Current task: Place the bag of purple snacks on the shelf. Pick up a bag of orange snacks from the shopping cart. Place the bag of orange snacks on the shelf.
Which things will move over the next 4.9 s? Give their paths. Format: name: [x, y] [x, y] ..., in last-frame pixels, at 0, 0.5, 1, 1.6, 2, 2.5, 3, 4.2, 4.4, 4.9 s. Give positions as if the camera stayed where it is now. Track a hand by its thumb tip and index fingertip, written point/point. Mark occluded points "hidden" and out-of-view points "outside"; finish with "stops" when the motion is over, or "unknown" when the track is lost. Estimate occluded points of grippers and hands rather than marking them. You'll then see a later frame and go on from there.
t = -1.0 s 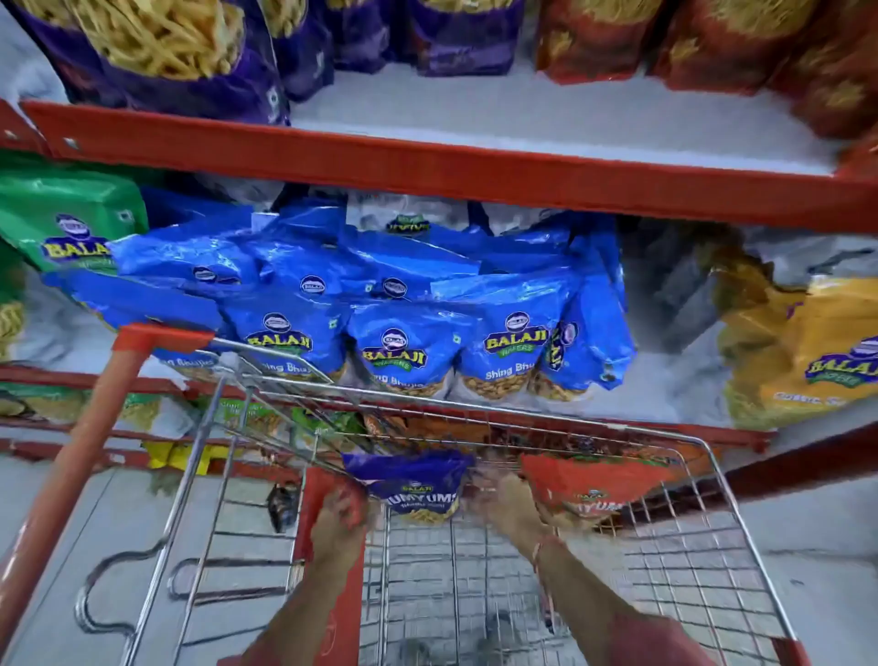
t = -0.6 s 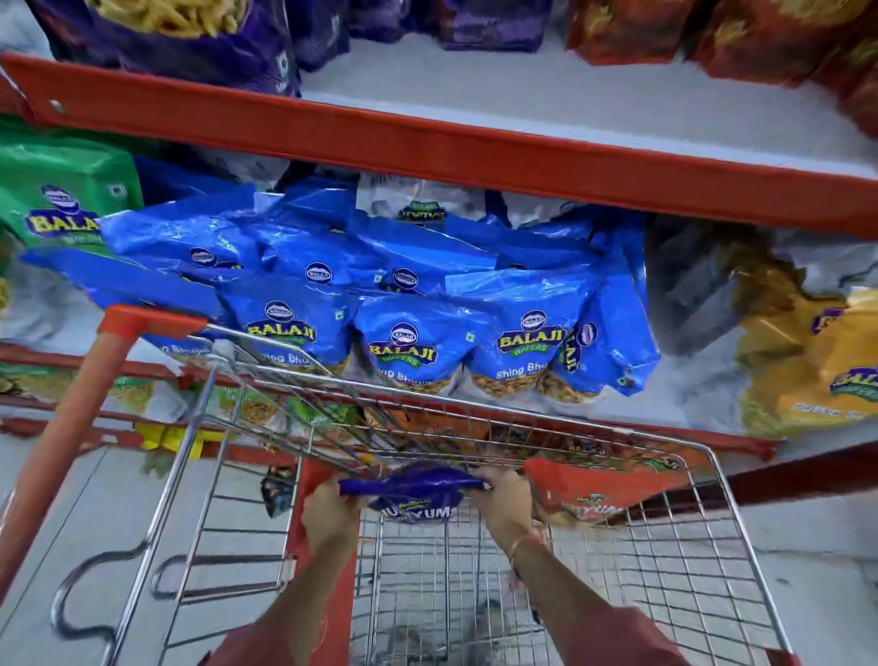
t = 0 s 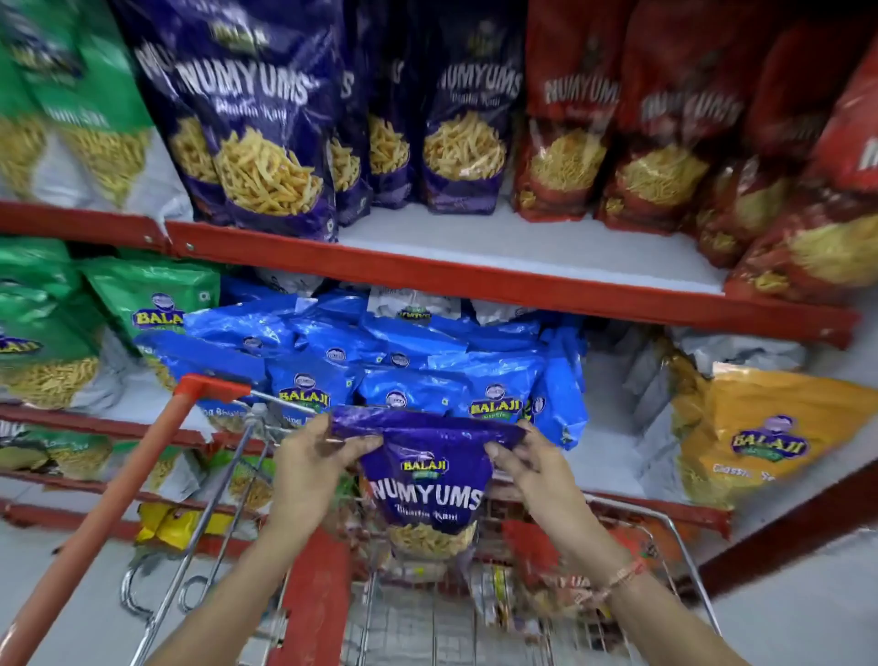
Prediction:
purple Numyums snack bag: [427, 483] [504, 235] [501, 135] [481, 132] [480, 132] [474, 141] stops
orange Numyums snack bag: [562, 574] [562, 574] [562, 574] [562, 574] [562, 574] [562, 574] [562, 574] [606, 509] [634, 441] [750, 141]
left hand: [378, 443]/[368, 427] [429, 131]/[416, 110] [427, 14]/[424, 0] [409, 43]/[404, 56] [399, 120]/[419, 149] [397, 148]/[415, 178] [494, 431]/[503, 431] [534, 471]/[534, 454] [547, 394]/[540, 393] [650, 45]/[654, 59]
right hand: [488, 448]/[485, 437] [608, 143]/[596, 122] [580, 17]/[578, 8] [558, 62]/[551, 81] [527, 174]/[516, 159] [537, 192]/[521, 179] [620, 467]/[610, 459] [667, 520]/[695, 541] [717, 439]/[710, 426] [860, 112]/[876, 121]

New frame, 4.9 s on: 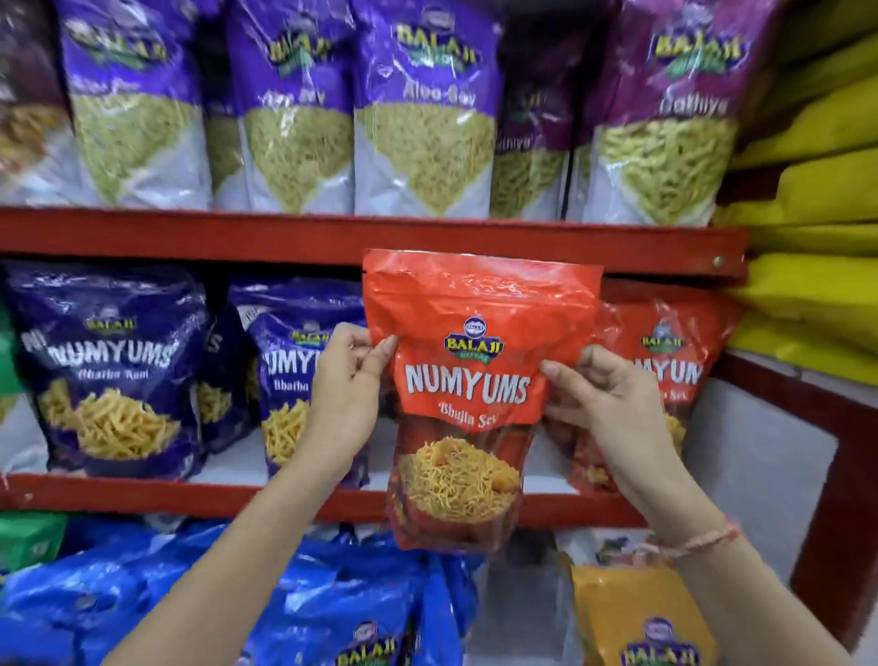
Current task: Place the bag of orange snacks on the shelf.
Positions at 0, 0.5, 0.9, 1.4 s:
orange Numyums snack bag: [469, 398] [484, 364] [471, 360] [476, 368]
left hand: [391, 337]/[387, 349] [428, 325]/[425, 329] [420, 320]/[415, 322] [414, 378]/[428, 396]
right hand: [543, 371]/[547, 381] [522, 324]/[528, 336] [513, 329]/[517, 334] [520, 386]/[512, 390]

